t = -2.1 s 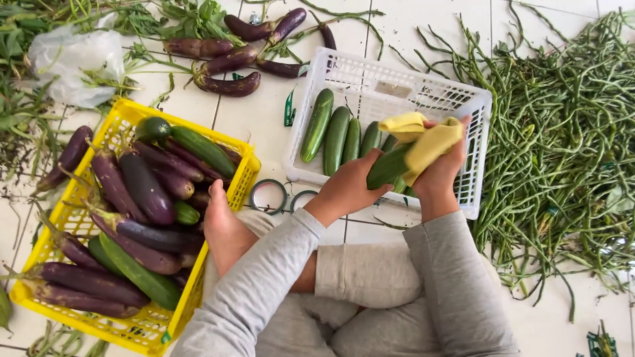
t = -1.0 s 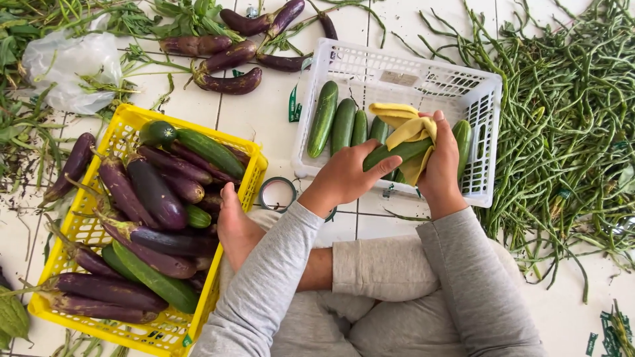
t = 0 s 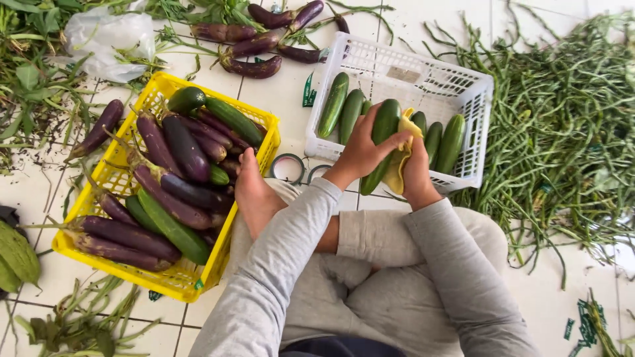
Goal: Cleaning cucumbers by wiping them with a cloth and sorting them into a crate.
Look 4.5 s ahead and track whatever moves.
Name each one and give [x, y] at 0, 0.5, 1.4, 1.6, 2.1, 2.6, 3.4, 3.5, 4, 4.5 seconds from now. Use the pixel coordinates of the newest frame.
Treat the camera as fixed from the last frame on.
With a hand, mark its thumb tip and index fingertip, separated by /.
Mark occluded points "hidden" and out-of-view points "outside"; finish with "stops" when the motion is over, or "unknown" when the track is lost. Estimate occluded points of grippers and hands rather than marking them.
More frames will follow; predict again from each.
green cucumber: [380, 145] [377, 205] [351, 238] [361, 242] [422, 282] [457, 287] [354, 252] [358, 249] [345, 237] [409, 279]
yellow cloth: [402, 149] [401, 200] [431, 257] [420, 241] [445, 231] [471, 241] [410, 252] [403, 246] [374, 260] [453, 224]
left hand: [410, 134]/[393, 101] [375, 174]/[375, 161] [375, 249]/[356, 229] [379, 260]/[367, 240] [428, 326]/[413, 281] [458, 340]/[458, 305] [354, 260]/[314, 210] [354, 255]/[315, 212] [338, 233]/[321, 195] [425, 297]/[422, 248]
right hand: [418, 128]/[392, 126] [376, 225]/[392, 185] [433, 269]/[440, 242] [422, 253]/[426, 228] [483, 250]/[438, 224] [511, 258]/[470, 229] [437, 260]/[414, 234] [429, 255]/[410, 228] [374, 278]/[392, 234] [468, 240]/[448, 218]

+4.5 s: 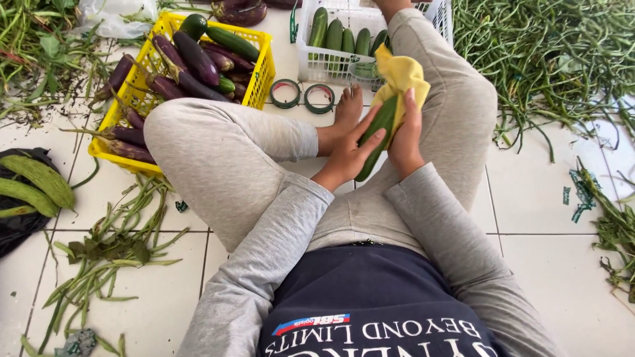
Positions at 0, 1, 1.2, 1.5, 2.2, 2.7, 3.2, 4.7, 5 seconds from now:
green cucumber: [377, 135] [346, 102] [384, 127] [371, 129] [368, 126] [367, 132] [368, 132] [368, 129] [372, 123]
yellow cloth: [403, 84] [390, 94] [404, 95] [395, 97] [383, 94] [376, 110] [377, 110] [382, 97] [388, 92]
left hand: [386, 125]/[380, 97] [351, 107]/[347, 96] [385, 153]/[376, 116] [368, 146]/[367, 113] [372, 142]/[365, 112] [368, 147]/[363, 129] [368, 146]/[361, 131] [370, 145]/[362, 124] [377, 139]/[368, 125]
right hand: [414, 89]/[400, 86] [403, 94]/[398, 89] [418, 84]/[407, 89] [387, 95]/[395, 93] [393, 93]/[400, 79] [380, 98]/[383, 99] [378, 98]/[381, 98] [390, 93]/[391, 90] [403, 89]/[396, 86]

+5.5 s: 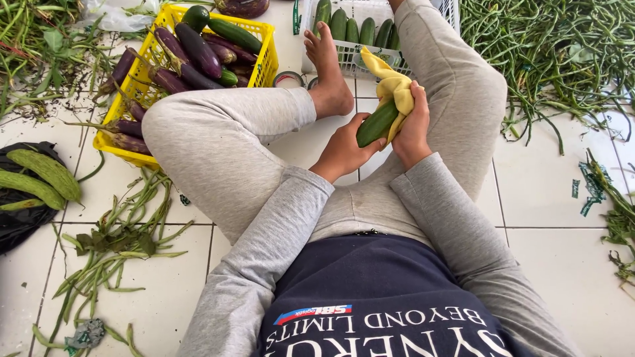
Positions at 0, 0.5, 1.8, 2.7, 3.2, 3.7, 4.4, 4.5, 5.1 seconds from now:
green cucumber: [379, 122] [362, 132] [366, 111] [345, 98] [317, 99] stops
yellow cloth: [395, 91] [377, 86] [391, 82] [374, 76] [348, 84] stops
left hand: [382, 143]/[371, 120] [373, 133]/[365, 109] [376, 129]/[363, 96] [359, 109]/[340, 83] [313, 91]/[316, 97] stops
right hand: [419, 78]/[401, 86] [375, 92]/[380, 80] [406, 89]/[399, 73] [382, 99]/[380, 75] [361, 109]/[351, 86] stops

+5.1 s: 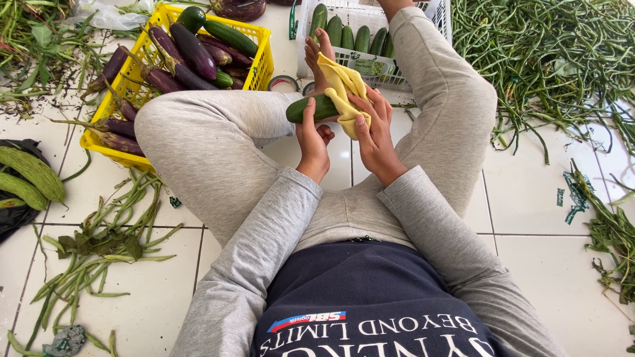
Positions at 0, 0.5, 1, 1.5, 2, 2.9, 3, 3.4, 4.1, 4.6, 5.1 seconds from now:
green cucumber: [316, 107] [316, 108] [320, 108] [346, 104] [355, 105] [350, 107] stops
yellow cloth: [346, 94] [346, 95] [352, 99] [377, 108] [370, 120] [367, 124] stops
left hand: [312, 97]/[312, 103] [311, 98]/[312, 105] [318, 100]/[315, 104] [347, 101]/[334, 95] [363, 110]/[347, 94] [357, 109]/[343, 93] stops
right hand: [358, 113]/[347, 93] [358, 113]/[346, 94] [370, 108]/[354, 91] [407, 98]/[382, 94] [398, 104]/[374, 101] [394, 106]/[369, 103] stops

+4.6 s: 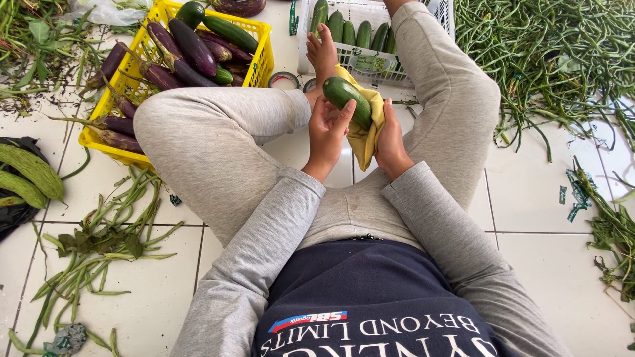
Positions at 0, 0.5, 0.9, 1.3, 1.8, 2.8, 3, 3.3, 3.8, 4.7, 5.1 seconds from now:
green cucumber: [347, 101] [346, 101] [346, 102] [345, 101] [344, 101] [339, 101] [334, 102] [324, 98] [356, 133] [336, 103] [366, 120]
yellow cloth: [365, 121] [364, 121] [363, 121] [364, 121] [363, 122] [367, 137] [367, 129] [391, 93] [360, 92] [350, 104] [380, 93]
left hand: [353, 103]/[341, 90] [353, 102]/[341, 90] [352, 102]/[340, 91] [351, 102]/[339, 91] [350, 102]/[338, 91] [360, 105]/[340, 83] [349, 104]/[332, 85] [334, 93]/[317, 76] [367, 121]/[368, 103] [322, 99]/[331, 84] [352, 112]/[360, 91]
right hand: [393, 101]/[366, 101] [393, 100]/[366, 101] [392, 100]/[365, 102] [391, 100]/[364, 102] [390, 101]/[363, 104] [381, 95]/[361, 116] [377, 93]/[364, 117] [410, 93]/[398, 87] [371, 106]/[384, 77] [355, 120]/[358, 91] [388, 104]/[389, 82]

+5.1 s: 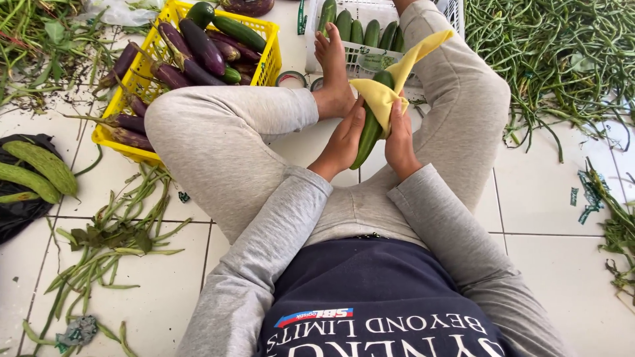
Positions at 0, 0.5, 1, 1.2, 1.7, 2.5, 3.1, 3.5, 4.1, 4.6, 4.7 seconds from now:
green cucumber: [372, 120] [354, 121] [349, 113] [363, 129] [329, 104] [381, 115] [366, 102] [373, 127] [360, 128] [386, 144] [393, 139]
yellow cloth: [387, 93] [353, 98] [341, 105] [365, 97] [323, 119] [415, 97] [388, 116] [385, 104] [385, 96] [412, 113] [418, 112]
left hand: [359, 111]/[366, 91] [355, 112]/[366, 94] [357, 116]/[370, 105] [365, 117]/[377, 104] [364, 117]/[380, 111] [317, 91]/[369, 105] [371, 113]/[365, 89] [385, 127]/[360, 101] [361, 102]/[366, 123] [391, 163]/[385, 132] [387, 172]/[383, 133]
right hand: [395, 104]/[396, 82] [366, 112]/[368, 78] [353, 125]/[354, 87] [376, 110]/[385, 74] [330, 145]/[329, 105] [440, 85]/[423, 90] [391, 94]/[384, 101] [405, 102]/[380, 100] [396, 114]/[394, 83] [437, 91]/[421, 105] [446, 91]/[426, 105]

